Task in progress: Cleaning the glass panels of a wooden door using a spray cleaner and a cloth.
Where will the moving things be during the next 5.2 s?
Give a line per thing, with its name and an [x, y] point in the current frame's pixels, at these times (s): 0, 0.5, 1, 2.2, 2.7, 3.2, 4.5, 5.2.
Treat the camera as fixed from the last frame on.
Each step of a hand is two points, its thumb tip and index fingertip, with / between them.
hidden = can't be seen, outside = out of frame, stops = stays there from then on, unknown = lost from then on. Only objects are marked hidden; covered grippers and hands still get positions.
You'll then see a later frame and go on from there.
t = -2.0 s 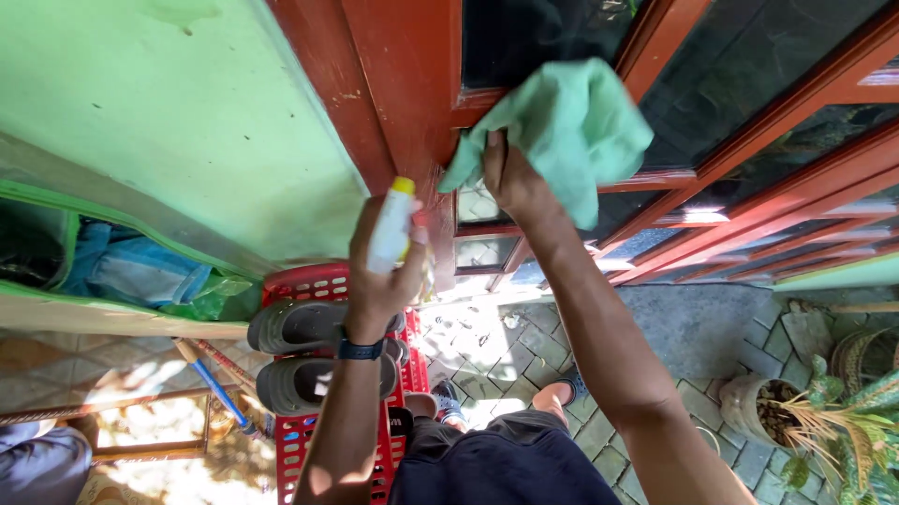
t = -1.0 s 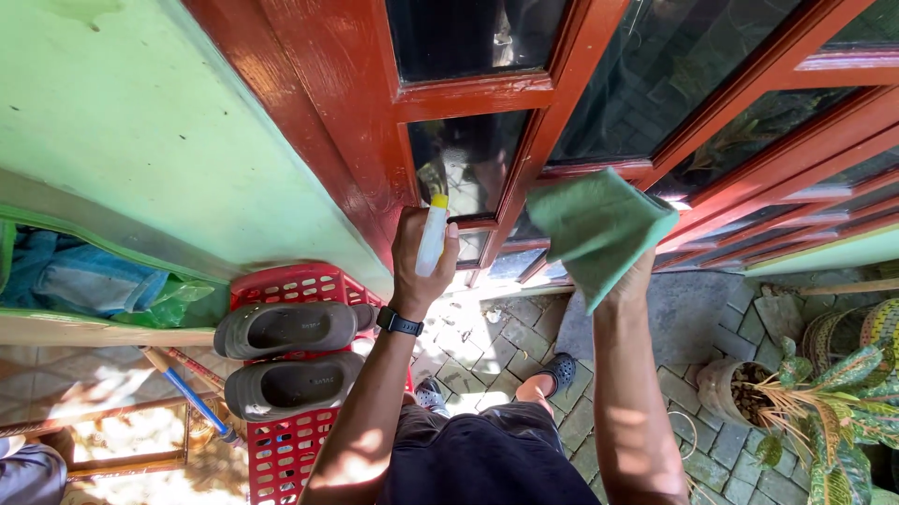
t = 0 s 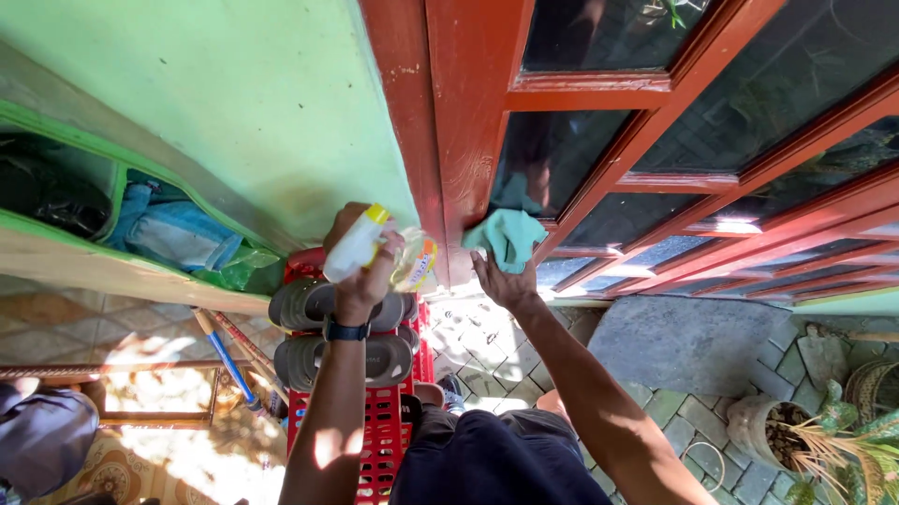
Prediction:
spray bottle with yellow nozzle: [386, 252] [383, 188] [386, 187] [387, 190] [387, 188] [391, 191] [388, 192] [504, 238]
light green cleaning cloth: [507, 236] [517, 219] [508, 194] [584, 216] [572, 149] [534, 242] [589, 189] [556, 205]
left hand: [388, 238]/[382, 217] [385, 167]/[390, 168] [387, 160]/[391, 161] [383, 169]/[393, 169] [382, 172]/[390, 167] [385, 171]/[389, 169] [391, 170]/[396, 176] [506, 238]/[548, 194]
right hand: [481, 264]/[482, 243] [485, 238]/[484, 218] [473, 212]/[482, 192] [549, 213]/[559, 191] [508, 158]/[518, 132] [500, 248]/[512, 226] [527, 196]/[565, 168] [514, 218]/[537, 182]

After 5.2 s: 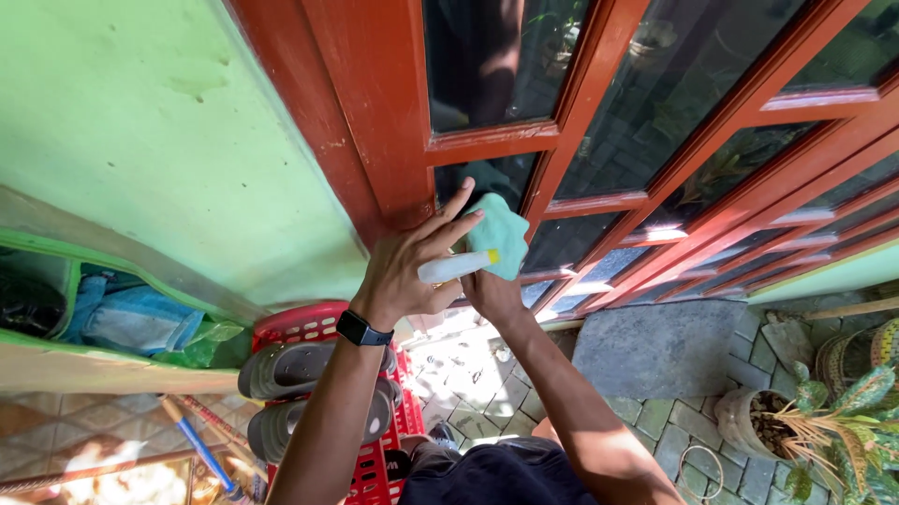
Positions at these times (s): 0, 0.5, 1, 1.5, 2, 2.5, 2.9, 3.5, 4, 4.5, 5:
spray bottle with yellow nozzle: [449, 272] [465, 260] [461, 258] [462, 258] [379, 265] [358, 252] stops
light green cleaning cloth: [497, 233] [540, 215] [552, 215] [551, 207] [507, 267] [485, 268] [461, 267] [462, 253] [471, 223] [455, 251] [446, 259]
left hand: [452, 272]/[482, 226] [465, 265]/[471, 183] [468, 263]/[473, 183] [471, 258]/[470, 181] [387, 248]/[388, 220] [361, 235]/[374, 231] [365, 233]/[376, 230] [363, 240]/[375, 221] [368, 239]/[377, 226] [362, 236]/[373, 225] [361, 236]/[374, 232]
right hand: [462, 250]/[475, 215] [495, 232]/[508, 206] [507, 226]/[518, 202] [511, 224]/[515, 200] [493, 268]/[493, 249] [465, 268]/[462, 262] [450, 265]/[453, 259] [452, 248]/[450, 245] [469, 214]/[465, 209] [447, 246]/[446, 242] [450, 242]/[446, 238]

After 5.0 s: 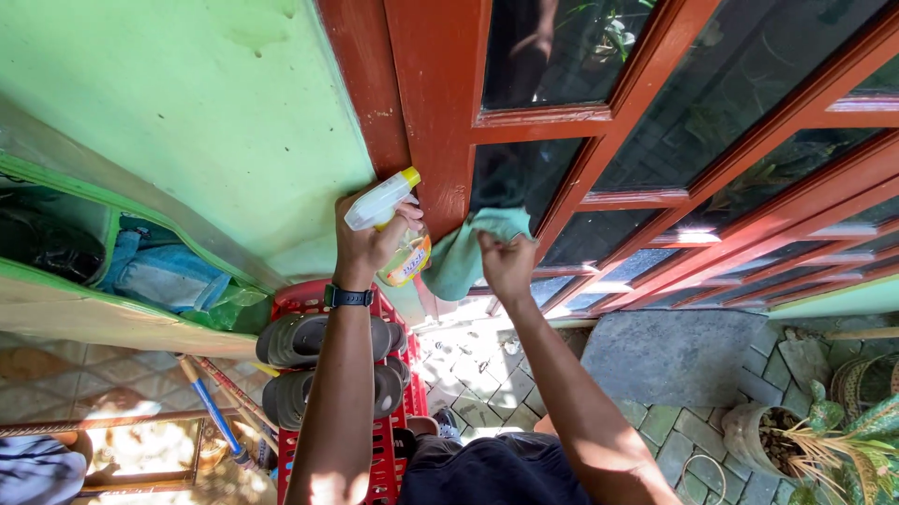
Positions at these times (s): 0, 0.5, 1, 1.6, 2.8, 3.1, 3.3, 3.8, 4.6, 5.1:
light green cleaning cloth: [478, 243] [509, 184] [552, 163] [553, 216] [597, 140] [519, 247] [542, 233] [483, 181] [509, 153] [513, 247]
right hand: [483, 226]/[479, 221] [516, 174]/[517, 166] [463, 196]/[508, 153] [496, 226]/[511, 205] [499, 160]/[521, 131] [482, 261]/[494, 243] [492, 252]/[503, 232] [411, 211]/[438, 180] [449, 170]/[464, 142] [480, 263]/[485, 235]

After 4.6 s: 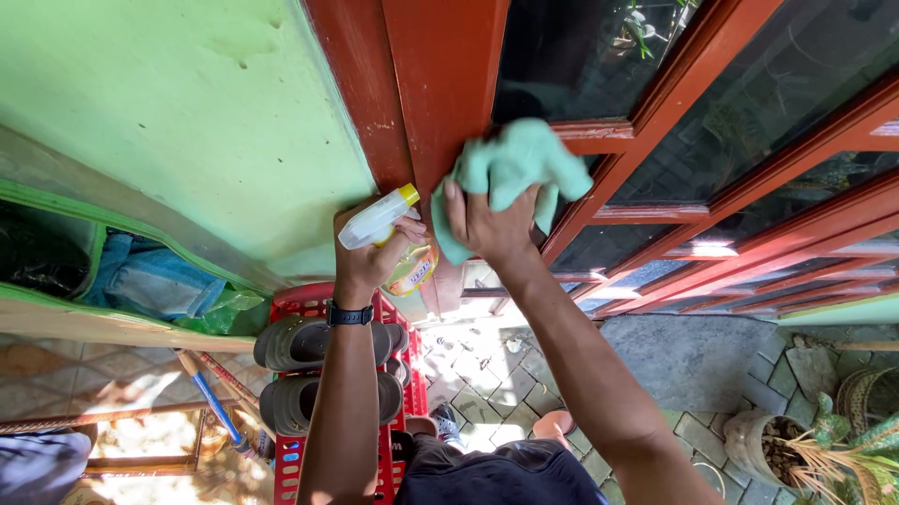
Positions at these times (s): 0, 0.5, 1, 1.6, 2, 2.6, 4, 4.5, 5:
light green cleaning cloth: [517, 168] [519, 263] [533, 228] [555, 180] [524, 259] [489, 253] [472, 212] [513, 217] [494, 274]
right hand: [454, 185]/[470, 156] [484, 278]/[491, 249] [486, 231]/[492, 216] [494, 200]/[502, 182] [490, 275]/[499, 251] [466, 275]/[468, 251] [453, 234]/[459, 207] [467, 238]/[476, 213] [469, 289]/[469, 266]

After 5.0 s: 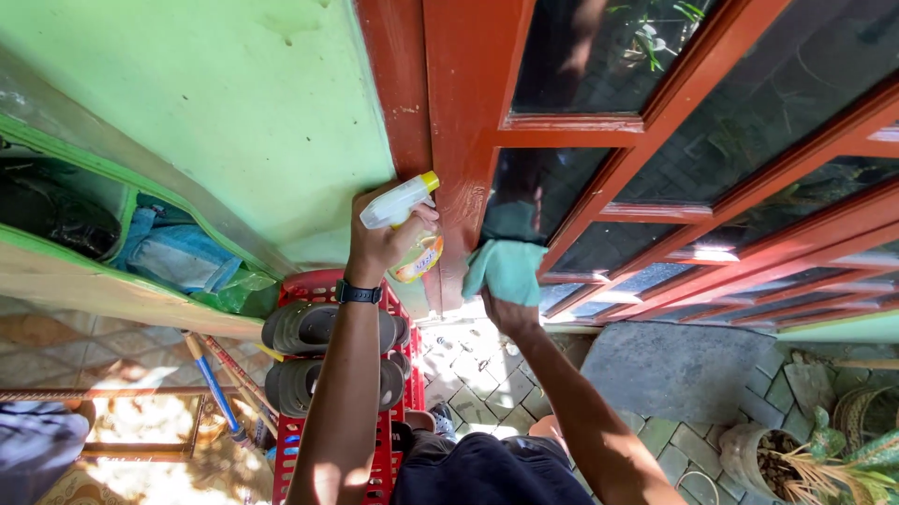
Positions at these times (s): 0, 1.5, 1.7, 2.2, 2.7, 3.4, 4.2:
light green cleaning cloth: [507, 269] [495, 234] [499, 265] [501, 223] [510, 208] [602, 191] [615, 162]
right hand: [481, 283]/[483, 260] [468, 241]/[464, 221] [472, 274]/[467, 252] [483, 235]/[492, 214] [511, 209]/[507, 191] [614, 172]/[607, 175] [530, 180]/[566, 150]

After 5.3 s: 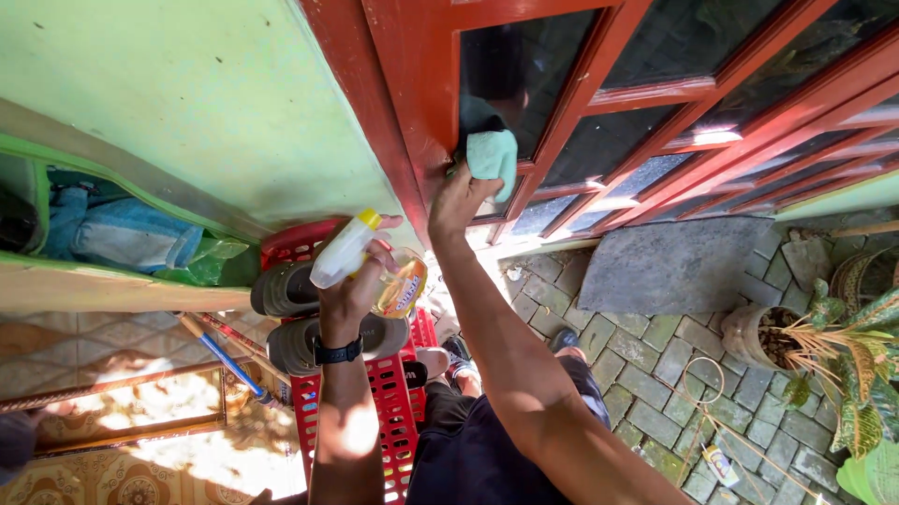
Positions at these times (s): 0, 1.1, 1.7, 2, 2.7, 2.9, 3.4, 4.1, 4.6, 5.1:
spray bottle with yellow nozzle: [374, 269] [588, 338] [524, 253] [486, 223] [504, 191] [505, 195] [487, 226] [413, 192] [379, 163] [375, 161]
light green cleaning cloth: [492, 160] [719, 203] [631, 231] [582, 261] [592, 232] [595, 224] [575, 184] [515, 117] [550, 31] [506, 172]
left hand: [378, 259]/[388, 248] [591, 317]/[585, 281] [535, 245]/[527, 227] [500, 217]/[490, 202] [516, 183]/[509, 170] [515, 188]/[509, 178] [497, 219]/[488, 200] [420, 182]/[419, 162] [388, 145]/[396, 147] [381, 143]/[391, 147]
right hand: [475, 160]/[480, 152] [718, 201]/[680, 187] [692, 208]/[640, 210] [641, 233]/[606, 223] unknown

